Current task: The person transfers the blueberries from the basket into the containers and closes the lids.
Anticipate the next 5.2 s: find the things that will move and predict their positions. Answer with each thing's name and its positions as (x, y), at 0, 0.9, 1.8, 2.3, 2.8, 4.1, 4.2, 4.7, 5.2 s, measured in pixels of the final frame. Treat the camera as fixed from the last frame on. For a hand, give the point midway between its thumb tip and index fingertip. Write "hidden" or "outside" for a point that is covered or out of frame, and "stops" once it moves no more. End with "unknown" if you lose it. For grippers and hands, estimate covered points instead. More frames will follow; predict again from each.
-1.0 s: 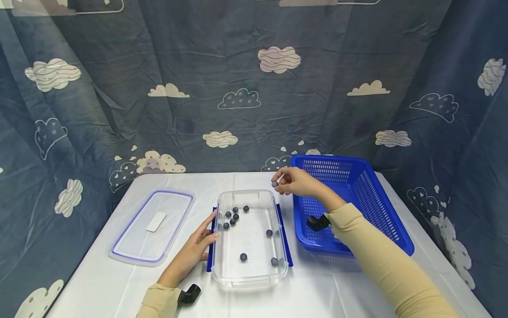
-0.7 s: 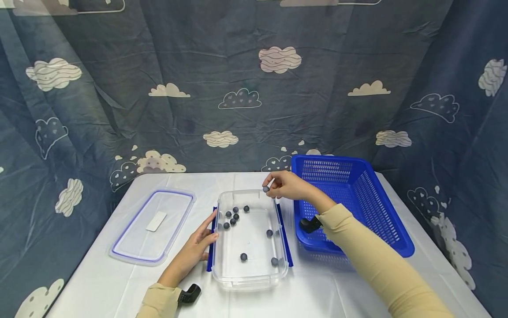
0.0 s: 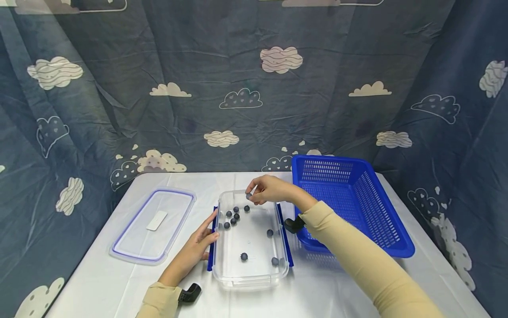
blueberry: (248, 196) (243, 210) (242, 211) (242, 211) (242, 211) hidden hidden hidden hidden
clear plastic lid with blue seal: (155, 225) (155, 225) (155, 225) (155, 225) (155, 225) (168, 202) (173, 199) (206, 190) (246, 195)
left hand: (226, 221) (227, 220) (168, 206) (136, 212) (130, 219) (147, 211) (152, 208) (180, 201) (215, 205)
right hand: (256, 197) (251, 205) (209, 199) (183, 217) (177, 230) (202, 200) (209, 198) (246, 191) (289, 199)

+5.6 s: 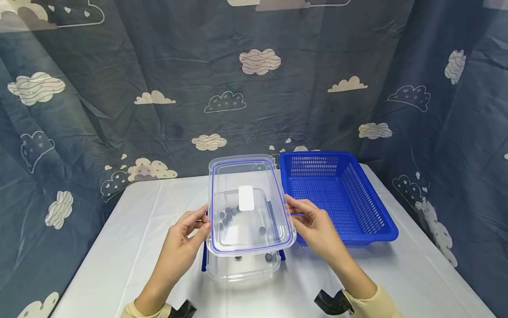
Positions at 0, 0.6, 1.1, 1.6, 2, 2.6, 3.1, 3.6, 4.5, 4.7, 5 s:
clear plastic lid with blue seal: (249, 204) (250, 202) (251, 181) (247, 187) (246, 197) (243, 213) (243, 221) (241, 225) (239, 229) stops
left hand: (218, 214) (216, 208) (218, 198) (215, 196) (215, 197) (216, 205) (219, 213) (218, 217) stops
right hand: (292, 206) (291, 197) (295, 181) (294, 183) (293, 184) (281, 197) (277, 209) (273, 212) (270, 216) (269, 216) (263, 220)

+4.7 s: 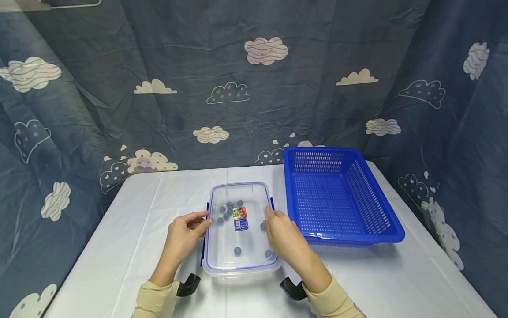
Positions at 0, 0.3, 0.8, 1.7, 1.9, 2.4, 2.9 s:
left hand: (219, 217) (217, 215) (215, 221) (208, 225) (210, 225) (215, 225) (217, 226)

